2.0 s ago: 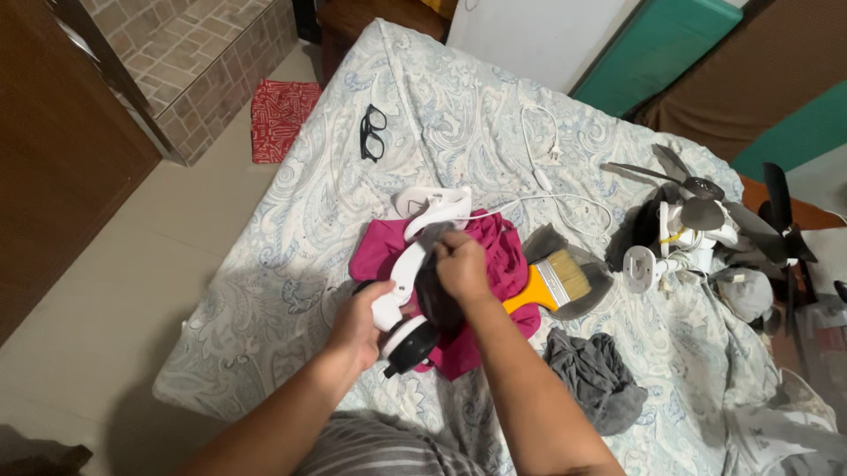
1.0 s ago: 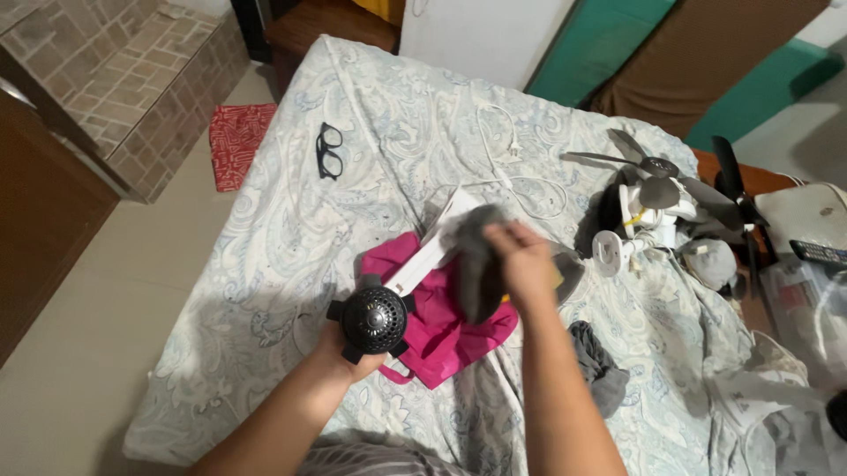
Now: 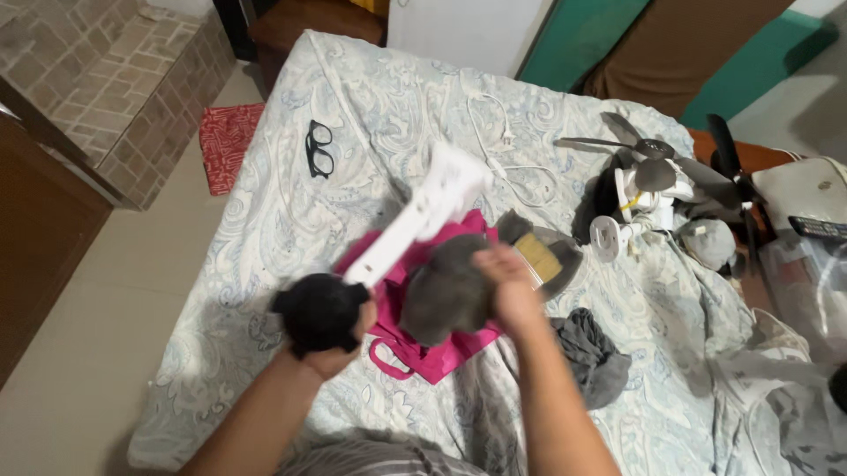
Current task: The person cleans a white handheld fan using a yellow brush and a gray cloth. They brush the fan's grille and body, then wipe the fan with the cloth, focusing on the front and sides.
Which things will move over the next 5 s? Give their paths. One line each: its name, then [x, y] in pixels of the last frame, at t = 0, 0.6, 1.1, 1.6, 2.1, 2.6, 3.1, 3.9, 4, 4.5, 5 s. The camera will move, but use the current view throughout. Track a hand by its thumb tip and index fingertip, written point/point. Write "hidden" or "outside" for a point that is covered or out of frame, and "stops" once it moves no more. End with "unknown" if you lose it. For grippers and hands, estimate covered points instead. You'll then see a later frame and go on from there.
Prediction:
white and black fan body: [365, 271] [405, 242] [390, 283] [385, 241] [357, 235] [342, 218] [358, 214] [367, 208] [365, 209] [374, 218] [436, 199]
gray wiping cloth: [447, 287] [446, 305] [409, 260] [406, 308] [395, 265] [377, 255] [398, 262] [370, 288] [373, 287] [377, 303] [404, 298]
left hand: [328, 291]/[342, 283] [363, 254]/[371, 252] [356, 291]/[371, 287] [406, 278]/[398, 237] [373, 239]/[372, 227] [367, 222]/[366, 214] [377, 222]/[376, 209] [395, 217]/[398, 215] [393, 219]/[398, 216] [407, 232]/[414, 231] [458, 230]/[461, 218]
right hand: [480, 255]/[476, 252] [479, 271]/[475, 264] [403, 257]/[405, 253] [424, 230]/[426, 235] [413, 222]/[412, 235] [391, 229]/[386, 239] [420, 228]/[423, 232] [389, 234]/[390, 254] [397, 224]/[394, 228] [403, 231]/[399, 237] [427, 244]/[436, 241]

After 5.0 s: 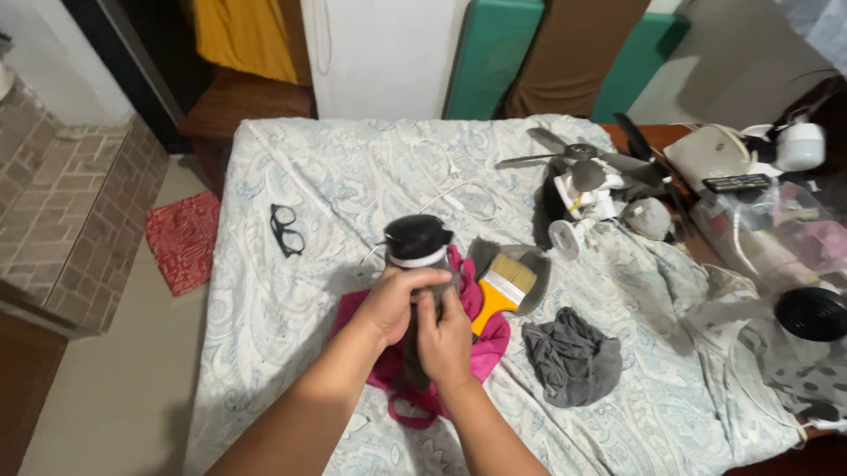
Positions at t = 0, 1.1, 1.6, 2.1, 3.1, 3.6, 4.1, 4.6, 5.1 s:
white and black fan body: [418, 251] [453, 290] [457, 298] [441, 294] [431, 295] [430, 309] [438, 290] [433, 272] [449, 290]
gray wiping cloth: [413, 346] [485, 340] [486, 347] [498, 303] [485, 306] [458, 340] [459, 316] [451, 314] [458, 319]
left hand: [445, 273]/[444, 262] [490, 307]/[432, 257] [491, 310]/[436, 264] [473, 310]/[420, 261] [453, 322]/[421, 256] [449, 339]/[429, 271] [444, 267]/[409, 252] [442, 256]/[398, 244] [455, 272]/[422, 245]
right hand: [420, 292]/[426, 287] [487, 290]/[483, 275] [491, 285]/[492, 284] [527, 268]/[492, 264] [501, 268]/[479, 267] [468, 294]/[458, 273] [473, 280]/[473, 261] [462, 267]/[462, 250] [479, 263]/[470, 250]

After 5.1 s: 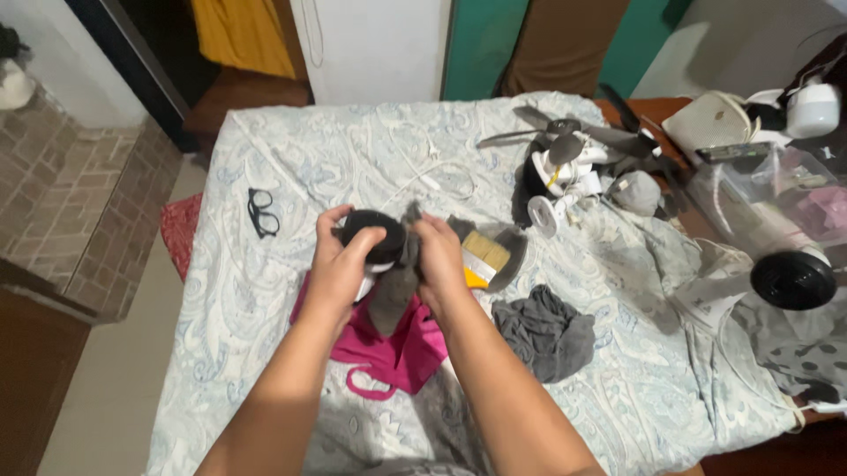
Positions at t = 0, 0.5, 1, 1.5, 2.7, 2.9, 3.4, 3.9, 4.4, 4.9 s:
white and black fan body: [376, 249] [341, 249] [355, 255] [349, 259] [333, 255] [344, 240] [347, 236] [337, 247] [332, 260] [344, 217]
gray wiping cloth: [396, 280] [412, 271] [388, 281] [370, 298] [408, 270] [368, 282] [362, 293] [343, 310] [367, 306] [384, 242]
left hand: [375, 229]/[351, 205] [302, 210]/[289, 199] [330, 221]/[319, 202] [320, 220]/[317, 206] [306, 220]/[325, 219] [330, 225]/[340, 221] [333, 226]/[322, 224] [307, 223]/[305, 233] [313, 210]/[338, 221] [334, 205]/[312, 196]
right hand: [414, 224]/[409, 211] [436, 231]/[432, 218] [387, 240]/[380, 231] [382, 245]/[381, 232] [451, 224]/[435, 223] [383, 250]/[380, 234] [379, 244]/[368, 244] [359, 278]/[356, 257] [377, 248]/[370, 239] [367, 280]/[362, 247]

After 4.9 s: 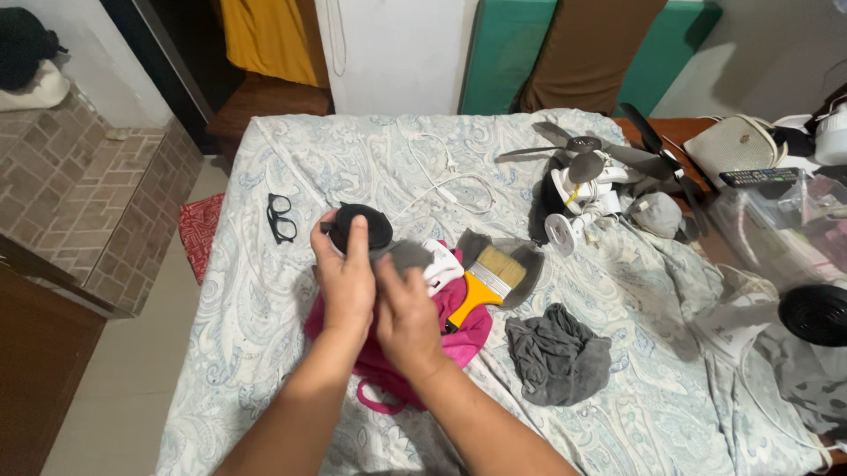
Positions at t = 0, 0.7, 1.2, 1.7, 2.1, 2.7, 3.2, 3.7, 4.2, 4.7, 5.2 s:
white and black fan body: [365, 235] [357, 256] [385, 266] [401, 252] [329, 213] [342, 229] [352, 252] [352, 254] [358, 263] [371, 268] [376, 272]
gray wiping cloth: [404, 262] [367, 303] [402, 236] [417, 301] [410, 265] [301, 206] [306, 182] [352, 208] [364, 189] [385, 202] [392, 270]
left hand: [357, 224]/[335, 213] [345, 250]/[343, 227] [411, 293]/[373, 229] [399, 279]/[391, 209] [340, 198]/[352, 193] [322, 194]/[301, 186] [316, 203]/[336, 230] [315, 212]/[359, 224] [322, 216]/[368, 224] [331, 223]/[370, 232] [336, 224]/[374, 236]
right hand: [385, 299]/[381, 266] [391, 252]/[383, 236] [429, 258]/[428, 244] [467, 253]/[451, 251] [498, 238]/[479, 233] [406, 176]/[404, 168] [352, 217]/[357, 209] [370, 252]/[374, 248] [368, 241]/[373, 233] [387, 249]/[390, 244] [390, 274]/[392, 272]

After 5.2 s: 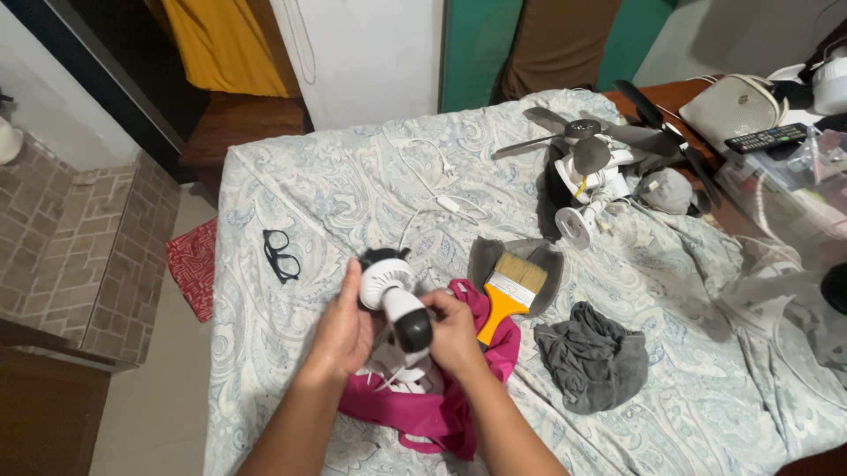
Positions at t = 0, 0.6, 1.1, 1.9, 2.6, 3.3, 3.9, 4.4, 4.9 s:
white and black fan body: [400, 304] [410, 309] [403, 310] [378, 310] [368, 309] [378, 303] [389, 299] [394, 283] [400, 281]
gray wiping cloth: [430, 317] [409, 269] [466, 320] [472, 330] stops
yellow paintbrush: [508, 294] [508, 294] [508, 294] [524, 286] [507, 287] [425, 280] [445, 275] [436, 328] [291, 392]
left hand: [349, 261]/[391, 265] [360, 267]/[384, 267] [350, 271]/[385, 266] [320, 271]/[368, 266] [304, 276]/[354, 269] [315, 274]/[356, 267] [327, 272]/[362, 271] [331, 263]/[359, 263] [334, 266]/[361, 272]
right hand: [413, 301]/[415, 298] [409, 287]/[412, 282] [465, 291]/[469, 291] [500, 317]/[492, 297] [500, 275]/[517, 266] [467, 292]/[469, 280] [482, 283]/[486, 272] [496, 351]/[504, 348] [382, 399]/[380, 385]

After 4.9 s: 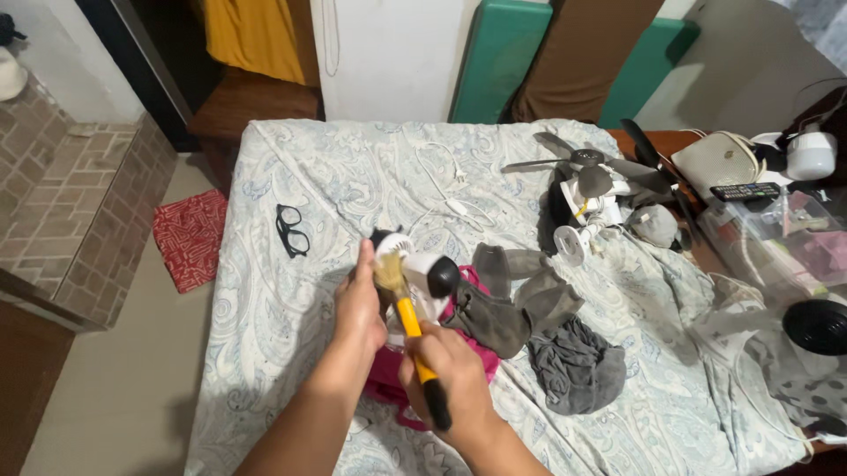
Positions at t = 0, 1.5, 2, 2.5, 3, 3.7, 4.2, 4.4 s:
white and black fan body: [418, 271] [399, 273] [423, 285] [421, 291] [426, 291] [442, 294] stops
gray wiping cloth: [490, 319] [490, 319] [506, 310] [489, 290] [493, 288] [462, 272] [486, 277] [523, 291]
yellow paintbrush: [406, 317] [580, 267] [585, 304] stops
left hand: [361, 247]/[381, 258] [344, 251]/[367, 250] [369, 257]/[398, 261] [385, 263]/[408, 269] [403, 264]/[417, 276] [389, 271]/[412, 276] [403, 263]/[404, 248] [409, 253]/[413, 241]
right hand: [411, 367]/[414, 352] [545, 297]/[538, 279] [507, 313]/[511, 310] [445, 292]/[442, 273] [430, 287]/[428, 271] [441, 265]/[439, 262] [445, 275]/[444, 271] [487, 254]/[486, 251]

